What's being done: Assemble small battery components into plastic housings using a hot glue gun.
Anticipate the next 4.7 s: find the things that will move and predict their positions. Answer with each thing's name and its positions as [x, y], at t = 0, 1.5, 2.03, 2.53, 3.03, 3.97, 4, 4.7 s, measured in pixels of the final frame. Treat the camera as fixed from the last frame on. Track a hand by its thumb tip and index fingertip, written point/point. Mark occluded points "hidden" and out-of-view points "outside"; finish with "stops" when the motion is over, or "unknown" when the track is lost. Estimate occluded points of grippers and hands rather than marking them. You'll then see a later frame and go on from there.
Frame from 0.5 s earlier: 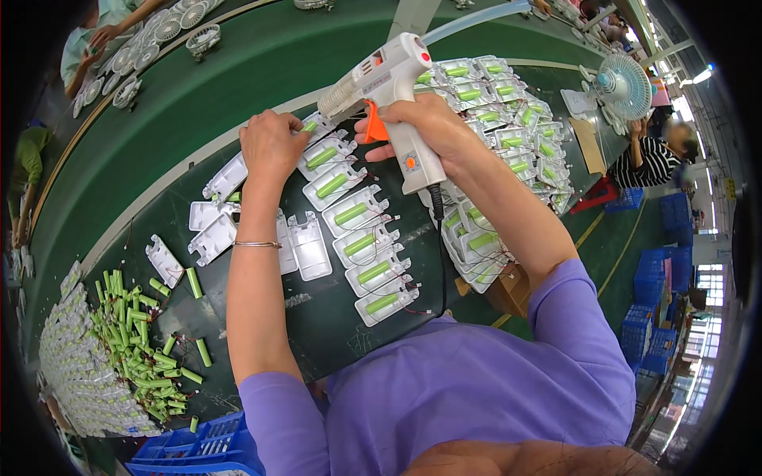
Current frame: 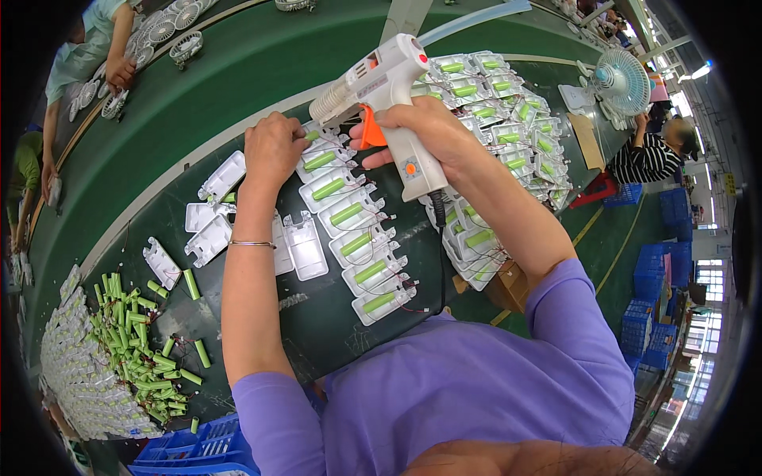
white hot glue gun: [388, 90] [372, 105] [411, 125] [404, 127] [399, 122] [419, 161] [419, 161] [407, 159]
left hand: [304, 143]/[296, 134] [296, 151]/[297, 142] [297, 182]/[304, 156] [304, 189]/[314, 164] [305, 189]/[315, 163] [313, 220]/[318, 189] stops
right hand: [378, 117]/[363, 114] [368, 134]/[358, 135] [414, 162]/[392, 152] [406, 167]/[392, 160] [396, 159]/[383, 156] [424, 206]/[407, 196] [423, 206]/[407, 196] [417, 203]/[396, 190]

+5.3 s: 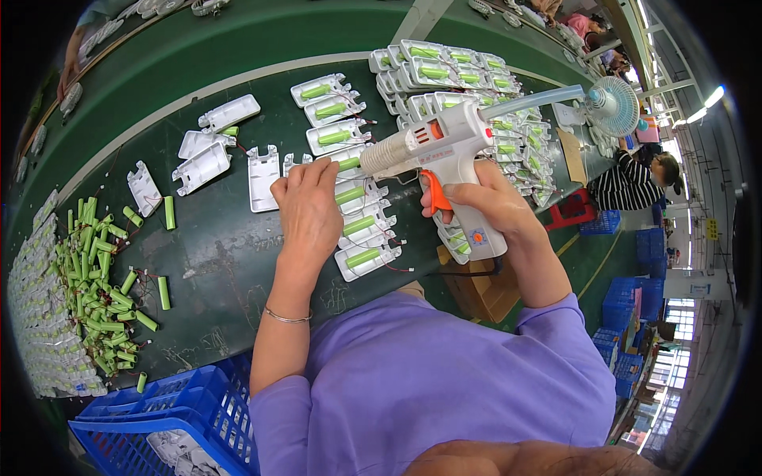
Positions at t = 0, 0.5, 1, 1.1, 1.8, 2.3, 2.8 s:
white hot glue gun: [445, 148] [442, 137] [462, 154] [464, 167] [456, 178] [447, 178] [473, 220]
left hand: [324, 194]/[334, 165] [326, 194]/[336, 167] [331, 189]/[339, 165] [329, 193]/[335, 166] [332, 219]/[343, 194] [333, 220]/[343, 194] [335, 244]/[345, 222]
right hand: [449, 189]/[427, 180] [442, 178]/[424, 172] [467, 199]/[436, 185] [468, 215]/[437, 199] [457, 225]/[436, 212] [451, 223]/[428, 205] [477, 264]/[453, 246]

